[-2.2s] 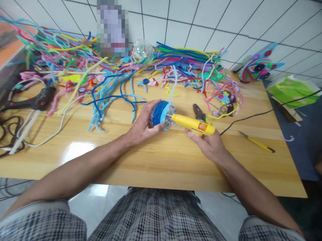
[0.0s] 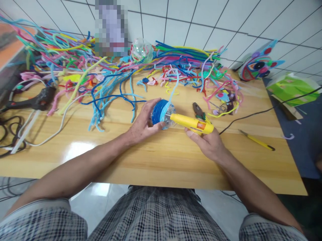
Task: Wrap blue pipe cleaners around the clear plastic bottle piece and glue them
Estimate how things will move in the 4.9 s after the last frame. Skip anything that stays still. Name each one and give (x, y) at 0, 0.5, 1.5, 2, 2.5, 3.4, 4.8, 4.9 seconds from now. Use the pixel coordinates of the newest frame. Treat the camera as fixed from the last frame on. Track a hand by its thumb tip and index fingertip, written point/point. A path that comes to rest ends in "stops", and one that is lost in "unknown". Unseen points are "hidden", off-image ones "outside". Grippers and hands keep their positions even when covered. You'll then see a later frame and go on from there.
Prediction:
yellow hot glue gun: (194, 124) (194, 125) (247, 110) (261, 106) (266, 109) stops
left hand: (165, 125)/(162, 99) (165, 125)/(162, 99) (164, 125)/(160, 99) (163, 125)/(158, 99) (164, 124)/(160, 100) (167, 124)/(165, 101) (167, 127)/(167, 103) (167, 127)/(168, 103)

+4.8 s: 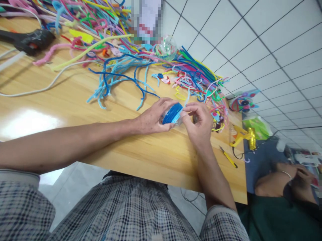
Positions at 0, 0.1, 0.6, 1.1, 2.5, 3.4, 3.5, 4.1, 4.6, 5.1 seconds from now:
left hand: (171, 126)/(181, 105) (171, 126)/(181, 105) (172, 126)/(181, 104) (172, 125)/(179, 104) (171, 116)/(175, 101) (172, 118)/(178, 107) (172, 117)/(178, 107) (175, 114)/(176, 108) (174, 114)/(176, 107) (172, 110)/(176, 104)
right hand: (183, 112)/(182, 113) (183, 111)/(183, 109) (181, 113)/(180, 110) (181, 117)/(178, 113) (169, 125)/(173, 110) (168, 126)/(175, 109) (167, 126)/(174, 109) (166, 127)/(172, 109) stops

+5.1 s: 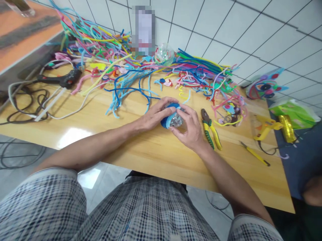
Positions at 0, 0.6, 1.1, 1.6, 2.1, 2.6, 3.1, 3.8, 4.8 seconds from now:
clear plastic bottle piece wrapped in blue pipe cleaners: (172, 116) (172, 117) (175, 118) (174, 117) (176, 113) (178, 112) (176, 114) stops
left hand: (174, 109)/(178, 103) (177, 113)/(181, 105) (180, 117)/(184, 108) (179, 116)/(182, 106) (174, 121)/(181, 111) (175, 120)/(180, 112) (175, 111)/(177, 113) (177, 112)/(174, 110) (176, 115)/(175, 110)
right hand: (170, 127)/(175, 109) (171, 127)/(176, 109) (174, 124)/(178, 112) (171, 128)/(177, 110) (172, 122)/(181, 103) (172, 123)/(180, 103) (170, 124)/(179, 104) stops

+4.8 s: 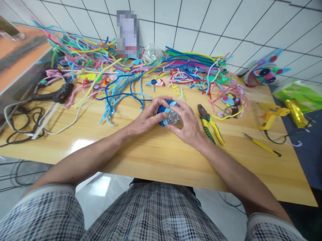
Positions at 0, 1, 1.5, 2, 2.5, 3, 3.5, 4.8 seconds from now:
left hand: (168, 115)/(167, 110) (168, 117)/(167, 109) (168, 118)/(171, 99) (169, 121)/(171, 94) (171, 118)/(171, 101) (172, 122)/(173, 103) (172, 121)/(173, 103) (172, 117)/(167, 100)
right hand: (167, 126)/(169, 106) (167, 126)/(167, 108) (166, 127)/(166, 112) (169, 126)/(166, 117) (167, 129)/(171, 108) (174, 126)/(173, 109) (178, 120)/(174, 110) (169, 126)/(171, 107)

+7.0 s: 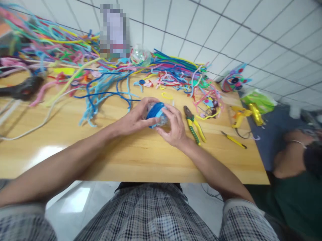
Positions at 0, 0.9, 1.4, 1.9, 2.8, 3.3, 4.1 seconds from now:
yellow hot glue gun: (240, 114) (218, 112) (204, 110) (186, 118) stops

